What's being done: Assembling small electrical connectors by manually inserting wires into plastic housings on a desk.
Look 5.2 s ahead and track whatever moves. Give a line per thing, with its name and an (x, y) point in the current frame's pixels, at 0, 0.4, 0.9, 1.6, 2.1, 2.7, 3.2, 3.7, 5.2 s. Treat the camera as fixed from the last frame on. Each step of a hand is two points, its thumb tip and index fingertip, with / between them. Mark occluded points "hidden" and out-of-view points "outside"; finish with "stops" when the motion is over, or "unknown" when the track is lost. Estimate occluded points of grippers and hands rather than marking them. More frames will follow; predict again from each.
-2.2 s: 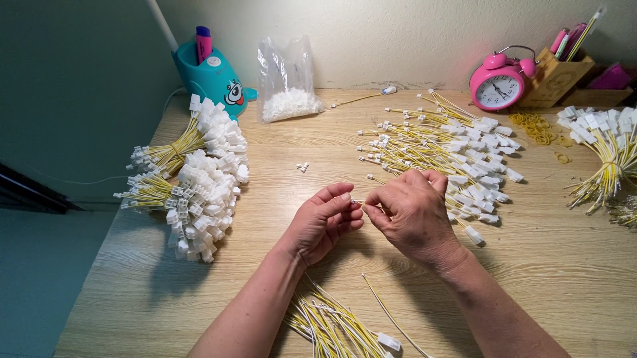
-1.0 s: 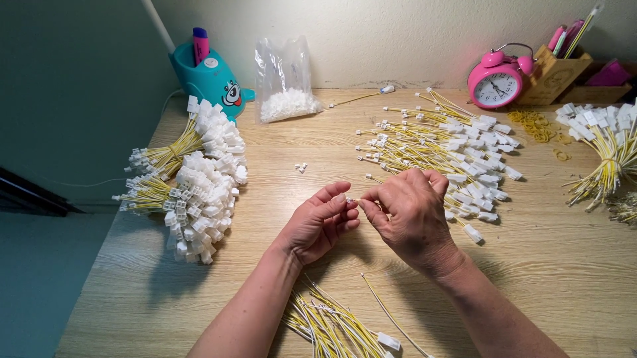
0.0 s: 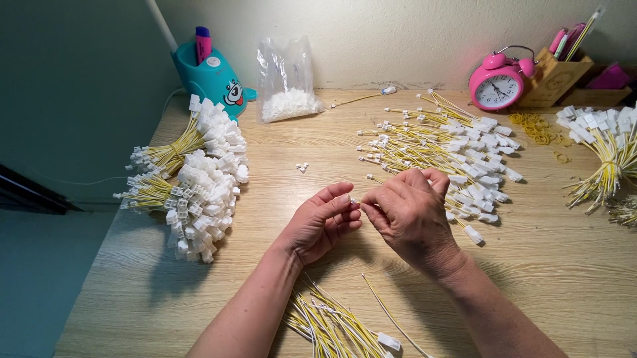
yellow-white wire pair with plug: (361, 204) (361, 204) (382, 198) (378, 184) stops
small white connector housing: (352, 201) (355, 201) (351, 189) (344, 175) stops
yellow-white wire pair with plug: (390, 317) (390, 317) (390, 317) (395, 332) (384, 229) (379, 218) (382, 209) (349, 197) (363, 219)
right hand: (364, 201)/(368, 205) (363, 201)/(368, 209) (375, 200)/(376, 193) (429, 347)/(437, 345) (404, 250)/(411, 258) (410, 227)/(408, 234) (422, 210)/(415, 212) (354, 194)/(353, 195) (369, 208)/(367, 207)

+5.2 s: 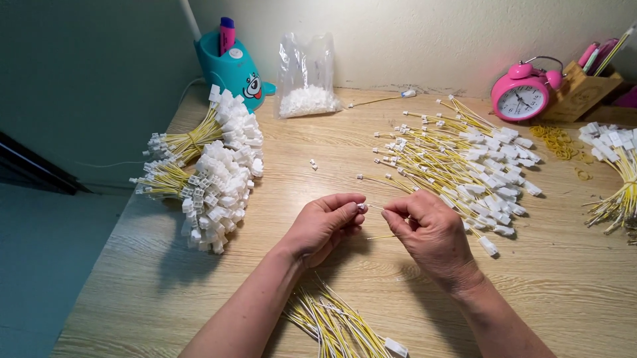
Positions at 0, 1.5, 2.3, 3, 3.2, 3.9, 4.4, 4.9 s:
yellow-white wire pair with plug: (382, 221) (390, 229) stops
small white connector housing: (361, 206) (366, 218) stops
left hand: (357, 206)/(362, 198) (362, 217)/(365, 211) (361, 217)/(363, 205) stops
right hand: (386, 210)/(384, 210) (387, 217)/(390, 222) stops

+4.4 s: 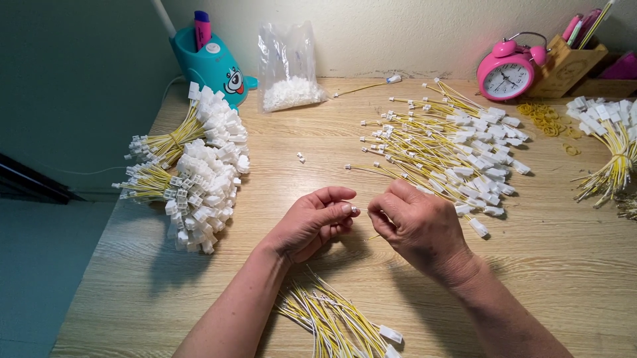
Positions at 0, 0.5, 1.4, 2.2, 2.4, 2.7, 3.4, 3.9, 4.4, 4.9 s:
yellow-white wire pair with plug: (375, 221) (376, 220) (373, 225) (374, 226) (373, 226) (371, 223) (370, 220) (369, 217) (368, 209) (368, 207)
small white connector housing: (354, 210) (353, 208) (353, 214) (356, 214) (356, 215) (357, 213) (357, 209) (359, 206) (360, 198) (360, 196)
left hand: (349, 209)/(351, 195) (347, 209)/(351, 195) (348, 215)/(353, 199) (351, 214)/(354, 199) (351, 214)/(354, 199) (352, 214)/(354, 199) (352, 209)/(355, 199) (355, 206)/(358, 200) (356, 198)/(360, 192) (355, 196)/(359, 191)
right hand: (374, 208)/(379, 215) (376, 202)/(379, 213) (371, 214)/(378, 223) (373, 213)/(383, 222) (371, 214)/(380, 221) (370, 211)/(377, 217) (367, 210)/(372, 217) (367, 206)/(371, 213) (369, 203)/(368, 206) (367, 203)/(367, 206)

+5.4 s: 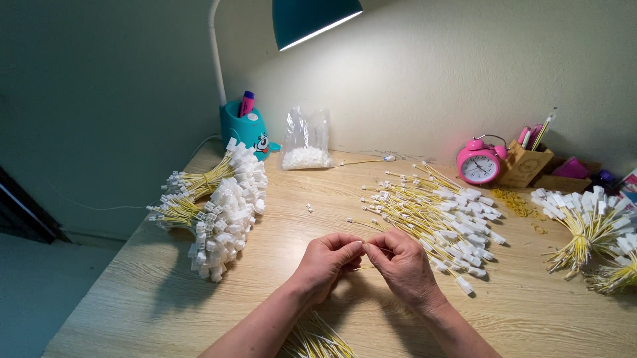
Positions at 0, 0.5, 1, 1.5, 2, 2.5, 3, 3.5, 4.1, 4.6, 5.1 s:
yellow-white wire pair with plug: (366, 251) (370, 246) (368, 242) (370, 235) (383, 221) (382, 225) stops
small white connector housing: (361, 243) (357, 237) (353, 234) (351, 234) (370, 217) (369, 221) stops
left hand: (363, 245)/(361, 244) (354, 236)/(359, 237) (350, 234)/(354, 232) (350, 234)/(351, 231) (367, 215)/(366, 211) (366, 220)/(367, 216) (365, 221)/(367, 217) (366, 223)/(368, 219) stops
right hand: (365, 246)/(366, 251) (374, 237)/(369, 242) (375, 249)/(371, 248) (380, 237)/(381, 237) (385, 211)/(386, 211) (382, 222)/(384, 221) (383, 223)/(385, 222) (383, 223)/(385, 224) (383, 223)/(387, 222) (383, 224)/(387, 229) (383, 225)/(386, 230)

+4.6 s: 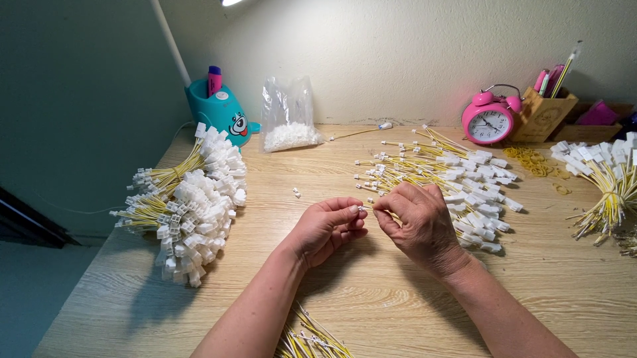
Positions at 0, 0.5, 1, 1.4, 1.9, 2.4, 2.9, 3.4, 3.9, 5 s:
yellow-white wire pair with plug: (373, 209) (373, 210) (369, 209) (370, 210) (371, 208) (371, 209) (380, 209) (393, 199) hidden hidden
yellow-white wire pair with plug: hidden hidden hidden hidden hidden hidden hidden hidden (341, 352) (341, 199)
left hand: (358, 208)/(361, 203) (358, 208)/(361, 203) (357, 205)/(359, 202) (359, 207)/(361, 204) (358, 206)/(361, 202) (359, 207)/(360, 202) (358, 208)/(361, 203) (317, 190)/(322, 179) (315, 194)/(325, 188) (300, 171)/(310, 177)
right hand: (374, 208)/(378, 212) (374, 209)/(378, 214) (371, 210)/(373, 212) (370, 212)/(376, 214) (370, 211)/(376, 214) (370, 211)/(376, 214) (370, 211)/(376, 205) (394, 212)/(399, 192) outside (381, 227)/(382, 221)

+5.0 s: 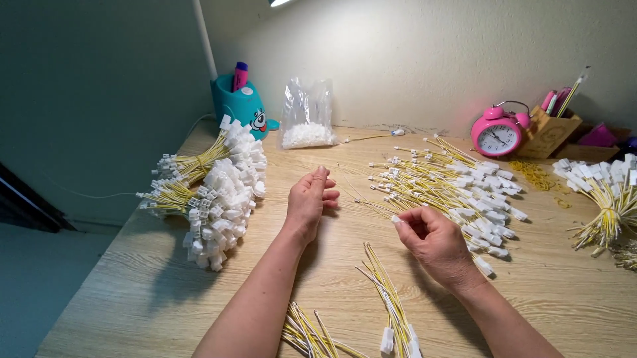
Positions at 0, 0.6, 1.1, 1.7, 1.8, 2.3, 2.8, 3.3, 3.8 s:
yellow-white wire pair with plug: (360, 196) (374, 207) (369, 202) (371, 214) (373, 216) (377, 211) stops
small white connector housing: hidden hidden (318, 193) (320, 189) (320, 189) (362, 200) (364, 196) (367, 200) (368, 202)
left hand: (322, 167)/(329, 174) (344, 180)/(346, 185) (366, 192)/(368, 195) (320, 189)/(322, 175) (322, 196)/(322, 184) (363, 199)/(363, 193) (361, 195)/(365, 191) (365, 200)/(367, 192) (366, 202)/(368, 192)
right hand: (398, 224)/(399, 219) (409, 227)/(409, 218) (371, 199)/(367, 200) (375, 226)/(374, 221) (377, 229)/(376, 223) (382, 217)/(380, 215) (387, 209)/(384, 211) stops

